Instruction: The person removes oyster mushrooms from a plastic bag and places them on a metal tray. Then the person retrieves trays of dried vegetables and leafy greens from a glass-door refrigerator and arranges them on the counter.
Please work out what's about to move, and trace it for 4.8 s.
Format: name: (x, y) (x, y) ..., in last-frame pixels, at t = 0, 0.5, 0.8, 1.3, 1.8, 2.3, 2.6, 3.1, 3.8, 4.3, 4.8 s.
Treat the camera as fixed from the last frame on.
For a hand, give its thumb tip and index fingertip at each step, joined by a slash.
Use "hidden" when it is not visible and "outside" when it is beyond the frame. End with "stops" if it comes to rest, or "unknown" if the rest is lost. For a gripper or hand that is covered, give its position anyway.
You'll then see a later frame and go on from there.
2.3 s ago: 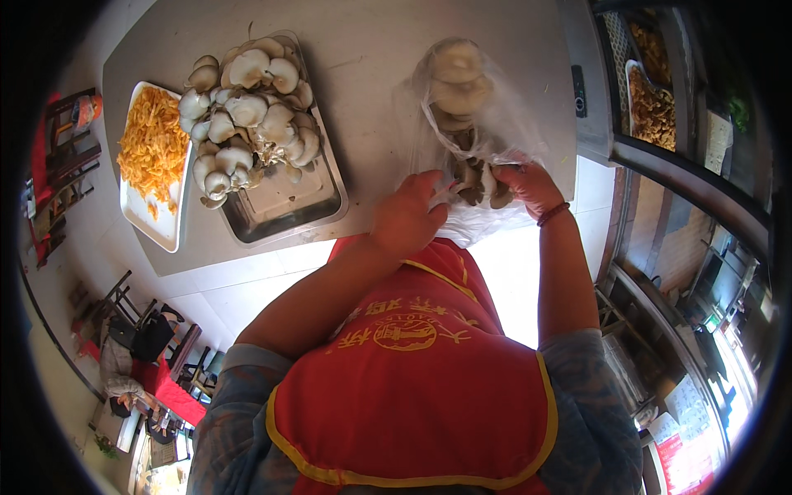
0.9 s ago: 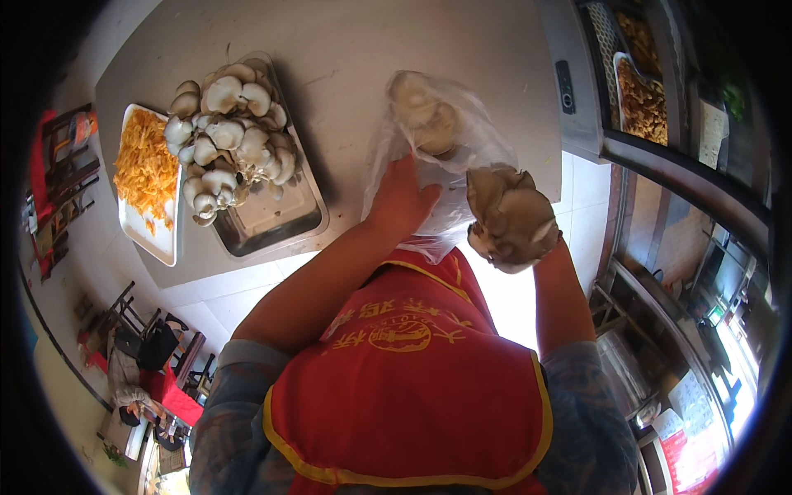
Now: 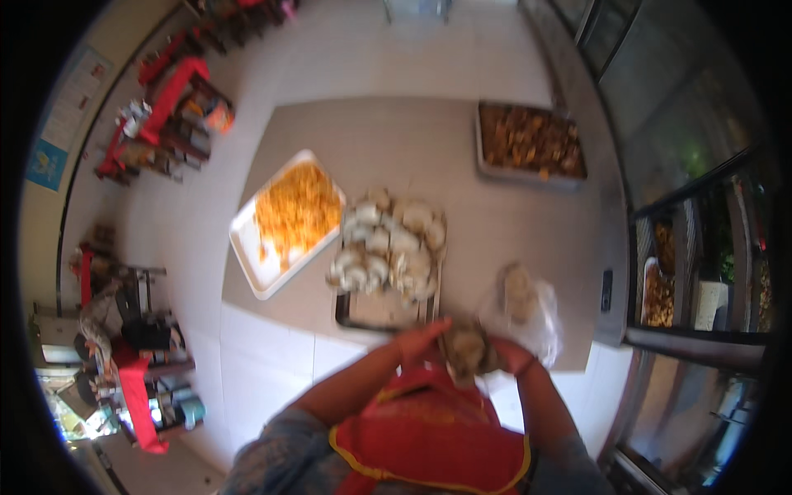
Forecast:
clear plastic bag: (526, 322) (526, 322) (526, 322) (526, 322) (512, 333) (518, 331) (533, 332) (513, 336) (530, 313) (535, 308) (534, 320)
dark ruffled oyster mushroom cluster: (465, 349) (379, 309) (365, 312) (356, 311) (354, 313) (375, 310) stops
smooth large-capped oyster mushroom cluster: (520, 295) (520, 295) (520, 295) (520, 295) (520, 295) (520, 295) (520, 295) (521, 312) (512, 301) (508, 304) (516, 306)
left hand: (447, 319)/(458, 330) (351, 311)/(349, 298) (340, 314)/(339, 305) (328, 316)/(329, 308) (328, 327)/(326, 318) (457, 349)/(455, 320) (506, 312)/(505, 273) (534, 272)/(530, 268) (510, 235)/(518, 241) (514, 261)/(506, 255) (514, 289)/(504, 277)
right hand: (483, 338)/(469, 340) (401, 289)/(398, 290) (376, 295)/(380, 295) (434, 326)/(434, 332) (556, 308)/(568, 291) (567, 279)/(567, 277) (593, 272)/(595, 263) (541, 322)/(545, 311) (529, 299)/(524, 286) (527, 311)/(528, 291) (545, 297)/(542, 291)

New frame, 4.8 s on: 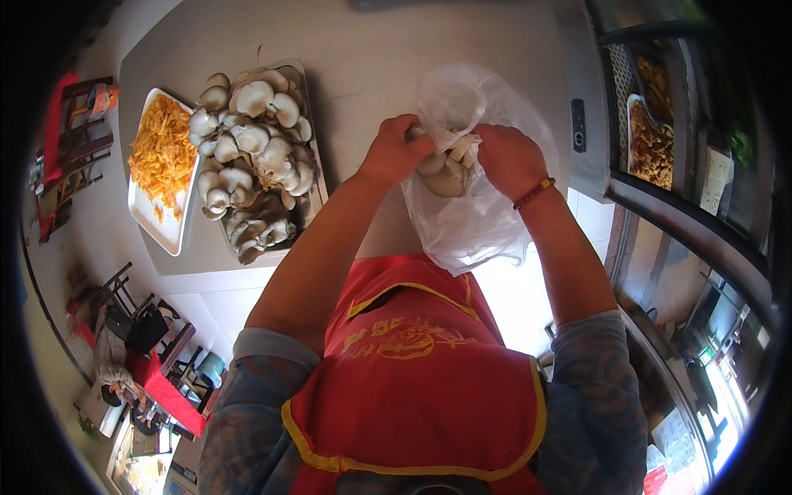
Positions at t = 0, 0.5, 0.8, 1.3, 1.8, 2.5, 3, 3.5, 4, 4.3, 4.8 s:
clear plastic bag: (476, 179) (485, 185) (483, 184) (467, 172) (454, 172) (424, 189) (410, 183) (410, 183) (410, 183) (422, 164) (416, 168)
dark ruffled oyster mushroom cluster: (259, 230) (259, 230) (259, 230) (259, 230) (259, 230) (259, 230) (238, 230) (230, 236) (244, 240) (241, 237) (234, 246)
smooth large-capped oyster mushroom cluster: (445, 165) (450, 167) (448, 169) (454, 174) (561, 132) (568, 143) (261, 241) (278, 212) (281, 219) stops
left hand: (434, 143)/(421, 127) (432, 141)/(422, 133) (433, 141)/(428, 137) (374, 116)/(377, 120) (365, 153)/(365, 148) (357, 210)/(345, 184) (236, 240)/(232, 217) (241, 244)/(230, 221) (253, 245)/(229, 219) (252, 255)/(218, 238) (393, 266)/(376, 239)
right hand: (486, 146)/(481, 138) (503, 142)/(497, 136) (469, 155)/(468, 133) (487, 172)/(479, 152) (572, 154)/(569, 133) (584, 145)/(566, 117) (315, 237)/(308, 207) (304, 213)/(316, 198) (435, 195)/(450, 156) (452, 190)/(492, 140) (470, 193)/(472, 173)

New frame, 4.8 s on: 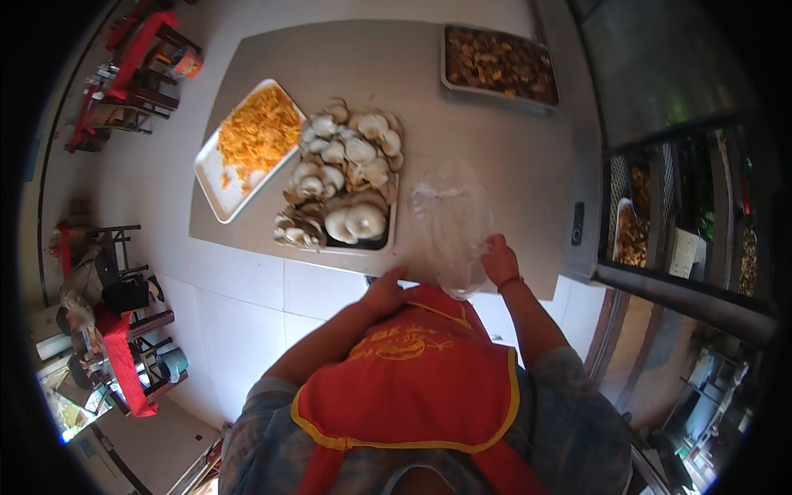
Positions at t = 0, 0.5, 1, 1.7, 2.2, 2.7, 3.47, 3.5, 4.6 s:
clear plastic bag: (452, 225) (490, 278) (305, 308) (180, 303) (137, 292) (119, 210) (122, 115) (123, 110) (169, 41)
left hand: (417, 294)/(405, 273) (466, 306)/(480, 272) (287, 335)/(278, 327) (163, 326)/(174, 311) (144, 295)/(146, 286) (119, 209)/(125, 207) (118, 116)/(121, 113) (119, 112)/(122, 109) (166, 40)/(166, 42)
right hand: (486, 254)/(490, 240) (457, 287)/(451, 279) (344, 285)/(338, 238) (181, 302)/(179, 297) (136, 292)/(137, 288) (114, 209)/(115, 207) (168, 90)/(174, 83) (182, 84)/(189, 77) (194, 43)/(198, 44)

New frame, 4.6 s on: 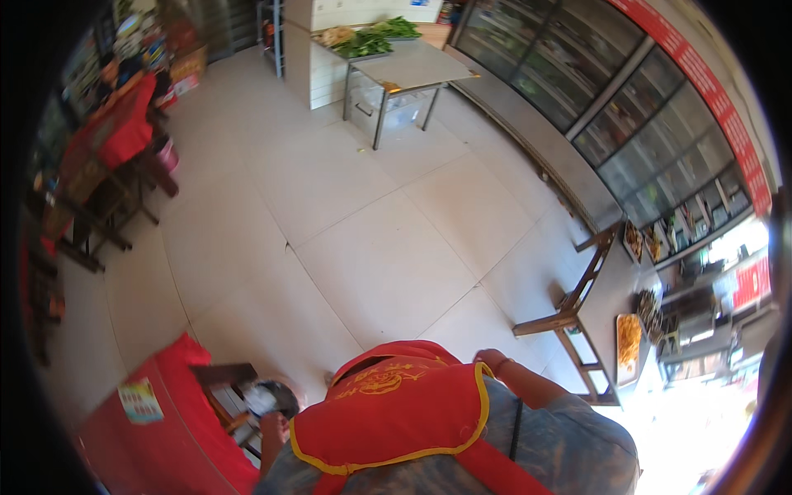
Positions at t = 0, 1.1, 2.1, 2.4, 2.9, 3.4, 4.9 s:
sliding glass refrigerator door: (625, 111) (625, 111) (625, 111) (625, 111) (625, 111) (628, 103) (645, 130)
left hand: (248, 400)/(243, 401) (353, 185)/(353, 187) (492, 145)/(490, 145) (516, 132)/(514, 133) (579, 123)/(578, 120) (612, 102)/(611, 93) (610, 93)/(602, 88)
right hand: (472, 372)/(474, 368) (487, 244)/(487, 249) (562, 210)/(560, 212) (568, 255)/(566, 260) (639, 185)/(641, 186) (649, 114)/(653, 109) (682, 156)/(687, 153)

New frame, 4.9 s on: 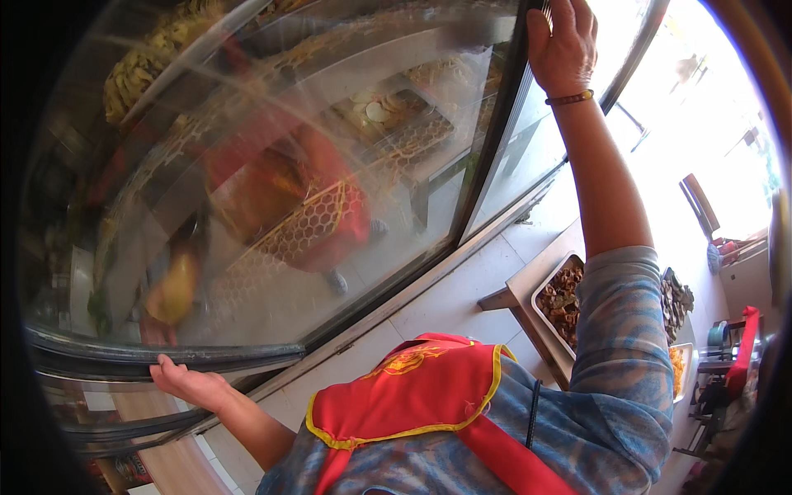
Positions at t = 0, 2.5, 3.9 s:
sliding glass refrigerator door: (297, 179) (521, 157) (521, 157)
right hand: (541, 12)/outside outside/(616, 483) (558, 344)/(554, 342)

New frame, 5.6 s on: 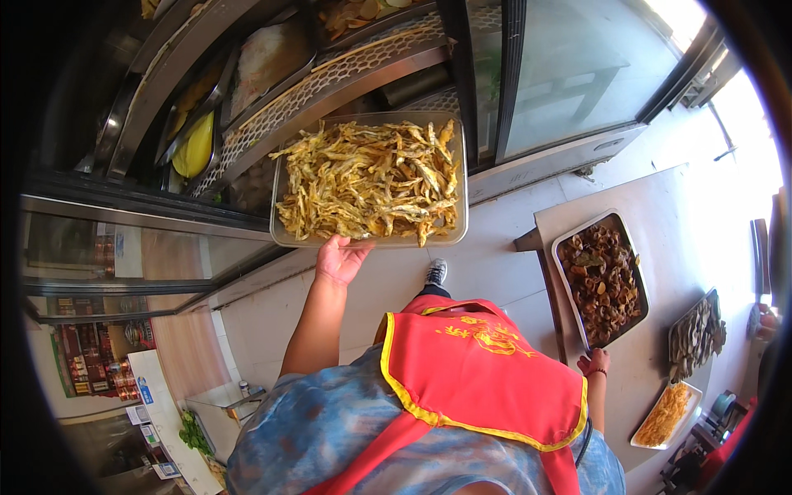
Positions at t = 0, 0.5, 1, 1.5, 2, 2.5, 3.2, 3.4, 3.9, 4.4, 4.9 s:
clear plastic tray of yellow dried strips: (369, 179) (378, 194) (344, 170) (371, 175) (391, 195) (408, 192) (396, 207) (396, 207) (396, 207) hidden hidden
left hand: (344, 235)/(354, 233) (341, 254)/(361, 245) (297, 182)/(331, 177) (346, 136)/(366, 125) (363, 145)/(378, 134) (369, 141)/(381, 134) (310, 300)/(314, 299) (295, 309)/(299, 307) (266, 349)/(268, 353) (294, 383)/(298, 386) (307, 384)/(310, 385)
right hand: (597, 349)/(601, 347) (488, 242)/(494, 227) (444, 273)/(475, 242) (446, 287)/(484, 272) (473, 269)/(503, 251) (499, 268)/(515, 261) (413, 313)/(413, 311) (425, 330)/(427, 330) (309, 301)/(319, 301) (262, 266)/(266, 263) (247, 280)/(250, 278)

